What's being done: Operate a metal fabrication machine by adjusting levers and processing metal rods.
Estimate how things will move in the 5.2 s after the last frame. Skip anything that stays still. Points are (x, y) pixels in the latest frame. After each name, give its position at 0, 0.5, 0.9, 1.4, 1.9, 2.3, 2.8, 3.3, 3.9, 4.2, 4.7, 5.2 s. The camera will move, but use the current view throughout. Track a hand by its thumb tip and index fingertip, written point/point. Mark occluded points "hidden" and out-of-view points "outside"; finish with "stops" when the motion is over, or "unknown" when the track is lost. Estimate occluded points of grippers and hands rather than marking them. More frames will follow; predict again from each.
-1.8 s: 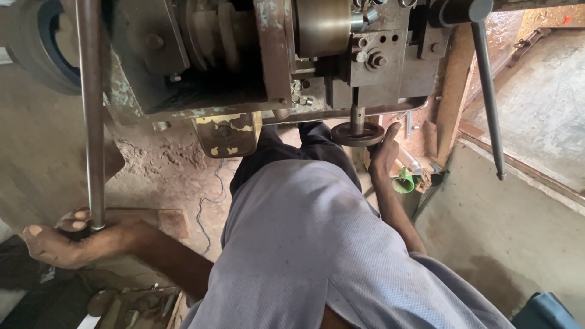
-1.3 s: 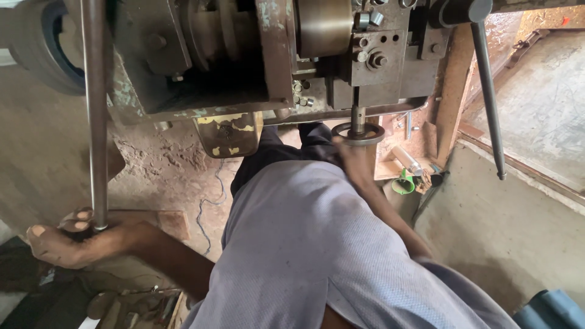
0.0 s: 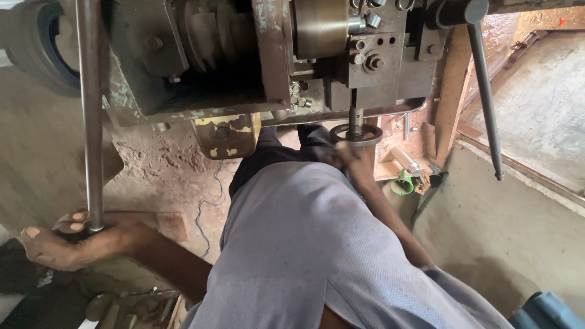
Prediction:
left hand: (78, 218)/(47, 240) (79, 215)/(50, 234) (81, 220)/(54, 242) (85, 215)/(58, 232) (79, 219)/(51, 235) (88, 227)/(50, 242) (79, 220)/(50, 237) (84, 214)/(51, 239) (84, 213)/(55, 234) (78, 215)/(49, 230) (78, 219)/(51, 233) (81, 220)/(55, 240)
right hand: (340, 146)/(344, 141) (401, 126)/(374, 136) (345, 138)/(342, 140) (336, 143)/(337, 146) (361, 147)/(357, 141) (368, 136)/(355, 140) (401, 126)/(371, 132) (346, 137)/(342, 139) (339, 138)/(340, 135) (364, 142)/(360, 137) (396, 127)/(368, 128) (395, 126)/(370, 139)

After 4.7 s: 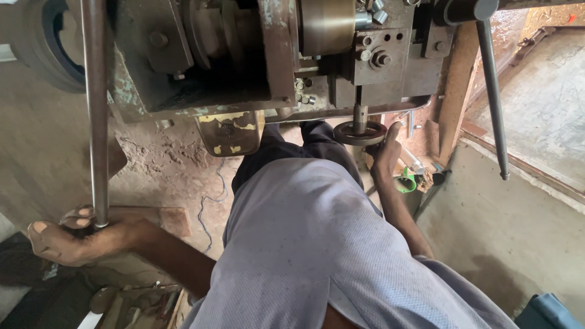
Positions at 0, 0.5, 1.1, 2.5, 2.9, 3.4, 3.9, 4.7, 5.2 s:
left hand: (77, 215)/(50, 229) (80, 216)/(54, 236) (82, 210)/(54, 226) (80, 214)/(51, 230) (85, 216)/(58, 237) (91, 212)/(63, 231) (74, 211)/(46, 225) (81, 217)/(51, 237) (86, 215)/(56, 236)
right hand: (398, 125)/(370, 126) (397, 124)/(372, 137) (345, 149)/(343, 156) (405, 125)/(375, 129) (343, 135)/(343, 145) (338, 144)/(342, 142) (363, 146)/(358, 143) (404, 126)/(375, 137) (354, 136)/(351, 138)

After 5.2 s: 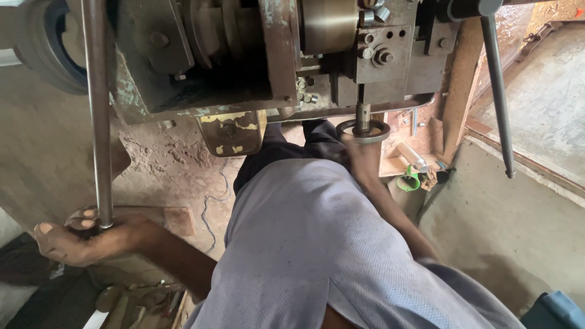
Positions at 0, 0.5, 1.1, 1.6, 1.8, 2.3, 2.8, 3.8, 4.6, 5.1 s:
right hand: (354, 134)/(351, 136) (343, 140)/(340, 143) (364, 137)/(362, 131) (400, 127)/(373, 128) (405, 125)/(376, 135) (374, 128)/(360, 139) (345, 147)/(342, 147) (380, 131)/(367, 128) (371, 130)/(363, 133) (348, 144)/(346, 144)

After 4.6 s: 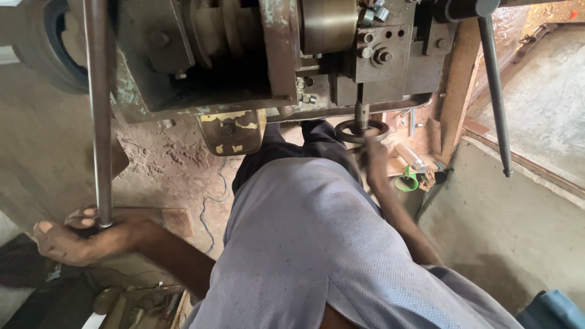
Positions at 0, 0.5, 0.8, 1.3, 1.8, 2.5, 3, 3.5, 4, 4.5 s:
left hand: (79, 215)/(54, 232) (83, 215)/(55, 232) (87, 212)/(57, 231) (70, 214)/(44, 229) (77, 218)/(47, 230) (77, 212)/(50, 227) (87, 214)/(62, 229) (77, 215)/(39, 227) (78, 217)/(44, 229) (80, 214)/(51, 232)
right hand: (370, 131)/(362, 134) (347, 144)/(345, 145) (348, 133)/(343, 130) (339, 141)/(341, 136) (405, 123)/(379, 139) (346, 135)/(344, 137) (346, 138)/(340, 131) (352, 138)/(351, 135) (401, 123)/(371, 125) (372, 132)/(357, 142)

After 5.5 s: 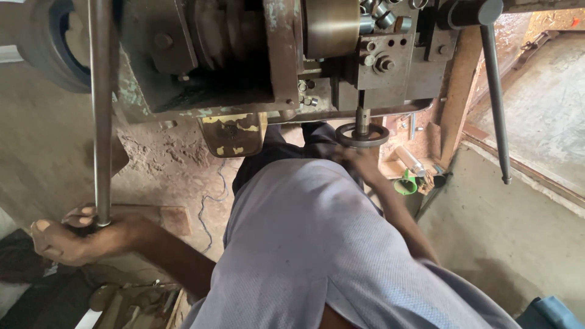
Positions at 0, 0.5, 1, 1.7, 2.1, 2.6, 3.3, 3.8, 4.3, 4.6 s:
right hand: (346, 149)/(345, 146) (377, 136)/(362, 137) (403, 127)/(372, 130) (347, 153)/(344, 151) (334, 140)/(333, 142) (351, 141)/(348, 139) (404, 125)/(373, 137) (365, 138)/(360, 134) (354, 136)/(345, 133) (370, 144)/(365, 140)

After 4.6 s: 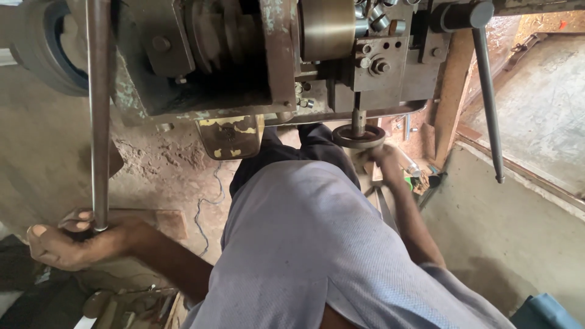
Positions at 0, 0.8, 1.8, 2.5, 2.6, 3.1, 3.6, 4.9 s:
long steel lever: (99, 114) (98, 116) (110, 119) (97, 115) stops
left hand: (74, 216)/(42, 231) (78, 218)/(48, 237) (93, 217)/(65, 233) (73, 221)/(44, 235) (74, 221)/(45, 236) (74, 221)/(45, 234) (79, 215)/(50, 233) (70, 220)/(43, 234)
right hand: (366, 147)/(361, 143) (402, 130)/(372, 139) (345, 142)/(342, 138) (339, 145)/(336, 147) (354, 142)/(347, 154) (403, 128)/(372, 138) (344, 138)/(340, 135) (371, 140)/(356, 148)

